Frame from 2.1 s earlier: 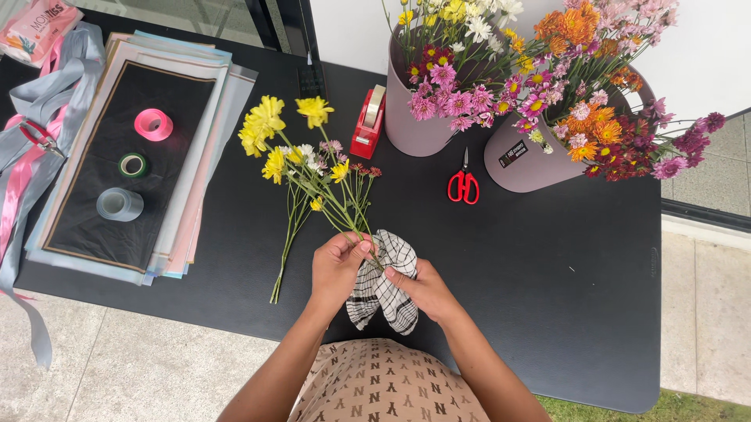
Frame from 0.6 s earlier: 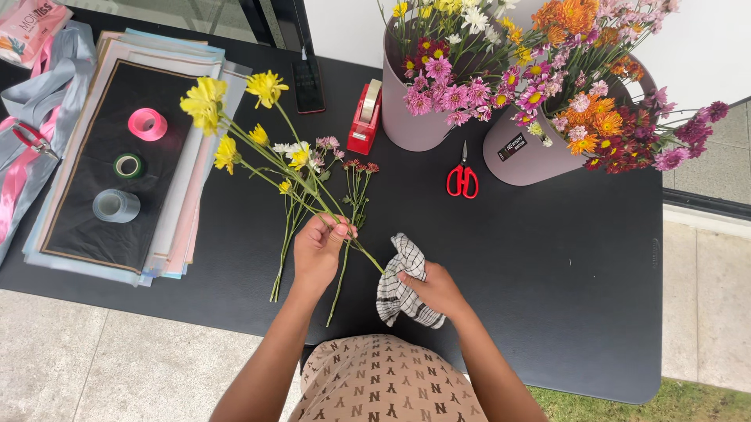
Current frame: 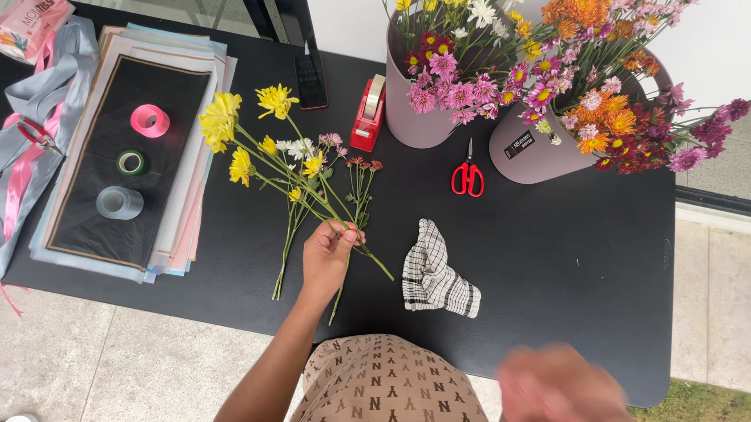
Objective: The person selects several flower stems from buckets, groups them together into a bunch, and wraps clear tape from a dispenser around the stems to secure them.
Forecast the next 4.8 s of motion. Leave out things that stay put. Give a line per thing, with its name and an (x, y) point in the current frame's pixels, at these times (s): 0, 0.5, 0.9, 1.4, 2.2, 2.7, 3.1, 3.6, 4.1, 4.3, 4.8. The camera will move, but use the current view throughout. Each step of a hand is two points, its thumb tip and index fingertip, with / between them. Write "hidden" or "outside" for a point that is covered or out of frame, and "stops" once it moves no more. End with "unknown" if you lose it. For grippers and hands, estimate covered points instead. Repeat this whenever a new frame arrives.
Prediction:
yellow flower stem: (291, 178) (297, 183) (289, 181) (296, 181) (270, 170) (293, 190) (309, 196) (231, 219) (248, 233) (213, 249) (216, 224)
checkered cloth: (435, 277) (435, 277) (429, 270) (416, 268) (390, 310) (373, 326) (380, 350) (399, 330) (361, 347) (359, 358) (308, 354)
left hand: (352, 230)/(352, 237) (354, 234)/(357, 235) (349, 235)/(354, 235) (353, 236)/(356, 234) (329, 221)/(333, 220) (341, 250)/(340, 251) (362, 296)/(353, 266) (332, 286)/(330, 284) (345, 311)/(343, 307) (323, 312)/(323, 310) (305, 311)/(306, 305)

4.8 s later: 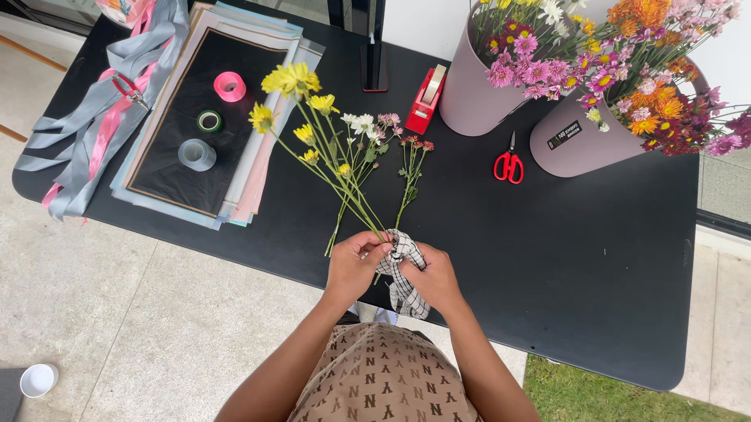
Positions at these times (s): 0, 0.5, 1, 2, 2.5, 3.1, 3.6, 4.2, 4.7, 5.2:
yellow flower stem: (326, 162) (307, 157) (309, 155) (337, 150) (339, 153) (321, 162) (346, 166) (395, 196) stops
checkered cloth: (402, 272) (392, 267) (380, 296) (381, 297) (391, 283) (384, 284) (481, 279) (487, 259) stops
left hand: (390, 245)/(391, 240) (371, 235)/(371, 233) (351, 233)/(355, 229) (369, 234)/(374, 230) (374, 229)/(378, 225) (362, 245)/(361, 238) (363, 247)/(362, 242) (383, 256)/(381, 254) (387, 259)/(383, 256) (392, 259)/(390, 256)
right hand: (402, 254)/(408, 269) (395, 259)/(393, 256) (379, 279)/(375, 273) (394, 274)/(387, 271) (392, 273)/(389, 261) (378, 278)/(381, 266) (469, 260)/(487, 253) (407, 276)/(410, 270) (387, 272)/(393, 268) (388, 271)/(393, 267)

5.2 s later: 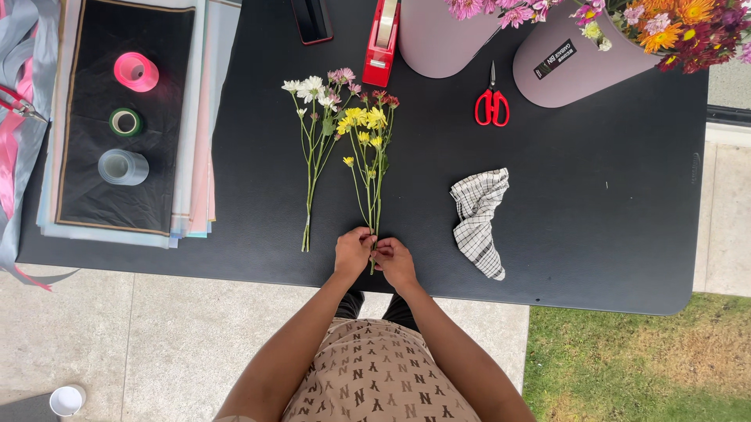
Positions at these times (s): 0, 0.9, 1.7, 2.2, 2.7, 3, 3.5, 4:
yellow flower stem: (367, 170) (326, 154) (285, 158) (296, 158) (307, 161) (304, 166) (306, 170) (262, 175)
dark red flower stem: (379, 173) (337, 149) (320, 148) (313, 155) (325, 156) (312, 164) (288, 158) (248, 162)
left hand: (375, 238)/(372, 234) (368, 254)/(372, 241) (354, 258)/(358, 246) (347, 236)/(343, 226) (341, 231)/(345, 223) (353, 237)/(344, 216) (365, 247)/(353, 219) (342, 243)/(337, 224)
right hand: (372, 254)/(376, 247) (362, 263)/(366, 250) (349, 271)/(351, 258) (353, 271)/(355, 258) (359, 271)/(363, 256) (360, 276)/(364, 260) (375, 272)/(382, 256) (366, 279)/(375, 253)

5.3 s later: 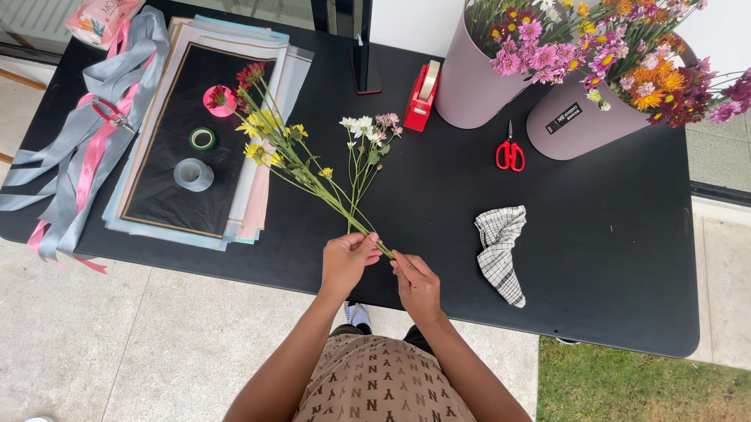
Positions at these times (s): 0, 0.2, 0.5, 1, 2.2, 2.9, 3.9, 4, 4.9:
yellow flower stem: (311, 182) (308, 177) (313, 185) (293, 172) (241, 128) (261, 119) (263, 120) (264, 118) (264, 112)
dark red flower stem: (298, 158) (291, 156) (300, 164) (272, 161) (224, 125) (246, 115) (248, 117) (249, 114) (246, 111)
left hand: (374, 236)/(377, 239) (373, 234)/(377, 236) (378, 235)/(382, 231) (376, 217)/(378, 216) (331, 167)/(336, 166) (343, 159)/(347, 158) stops
right hand: (395, 264)/(394, 251) (394, 261)/(394, 249) (400, 260)/(399, 248) (422, 227)/(419, 218) (422, 98)/(423, 106) (425, 90)/(423, 94) (420, 124)/(431, 121) (418, 130)/(427, 129) (417, 123)/(413, 132)

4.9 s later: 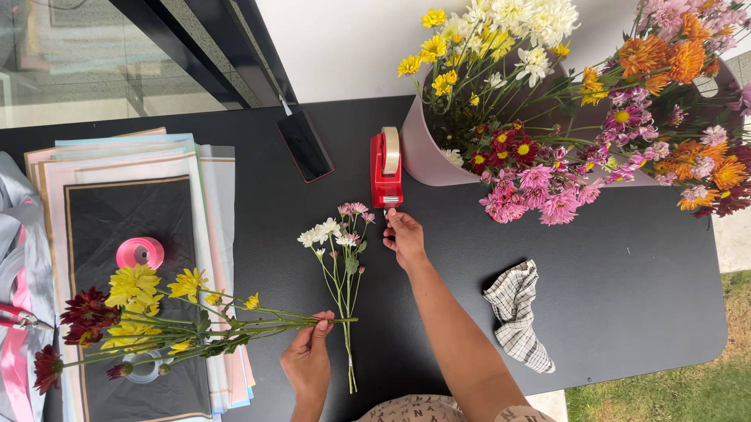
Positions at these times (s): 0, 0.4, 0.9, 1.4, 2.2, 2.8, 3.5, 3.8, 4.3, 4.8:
yellow flower stem: (202, 313) (201, 312) (228, 287) (282, 277) (329, 334) (340, 338) (293, 371) (300, 369) (351, 328) (351, 316)
dark red flower stem: (178, 328) (178, 326) (195, 272) (279, 247) (311, 309) (346, 305) (282, 341) (293, 336) (367, 305) (369, 296)
piece of clear tape: (390, 211) (384, 217) (410, 337) (416, 406) (456, 387) (472, 403) (471, 405) (482, 407) outside outside
left hand: (322, 323)/(327, 315) (326, 322)/(333, 317) (340, 334)/(348, 334) (367, 369)/(371, 355) (427, 404)/(425, 380) (456, 415)/(440, 383) outside/(457, 409) outside/(452, 410) (455, 417)/(456, 402) (451, 409)/(452, 393)
right hand: (391, 208)/(389, 220) (388, 221)/(386, 230) (411, 333)/(434, 338) (392, 414)/(417, 414) (449, 415)/(465, 402) outside/(483, 414) outside/(483, 420) outside/(494, 421) outside outside

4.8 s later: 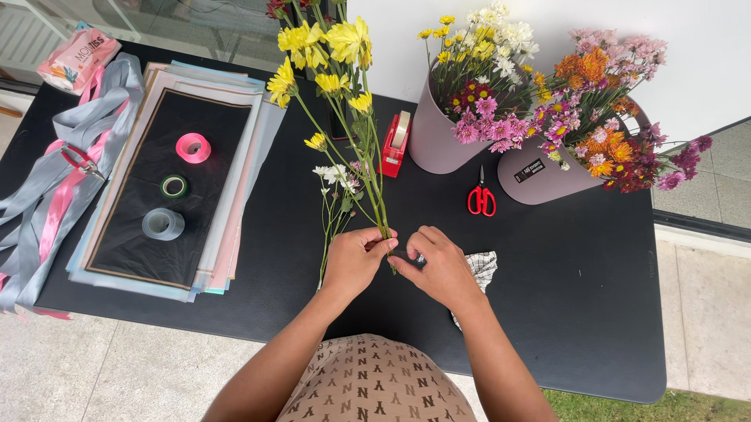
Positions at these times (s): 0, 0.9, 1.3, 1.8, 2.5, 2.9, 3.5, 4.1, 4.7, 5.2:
yellow flower stem: (346, 141) (364, 161) (367, 168) (335, 164) (303, 168) (278, 167) (275, 174) (272, 182) (266, 182) (280, 180)
dark red flower stem: (361, 129) (375, 149) (376, 157) (343, 145) (307, 149) (278, 144) (274, 153) (266, 162) (257, 158) (274, 154)
piece of clear tape: (418, 258) (411, 268) (407, 286) (409, 261) (417, 235) (410, 225) (407, 237) (402, 233) (393, 237) (387, 250)
left hand: (392, 242)/(396, 236) (401, 267)/(403, 262) (414, 278)/(418, 274) (404, 259)/(406, 254) (404, 226)/(404, 220) (403, 224)/(401, 218) (399, 226)/(396, 220) (395, 221)/(392, 214) (387, 224)/(388, 220) (379, 232)/(379, 228)
right hand: (393, 260)/(417, 261) (395, 287)/(408, 276) (436, 282)/(402, 290) (442, 243)/(397, 260) (405, 249)/(423, 222) (408, 241)/(430, 218) (401, 246)/(430, 218) (390, 244)/(388, 243) (395, 243)/(390, 247) (424, 235)/(410, 237)

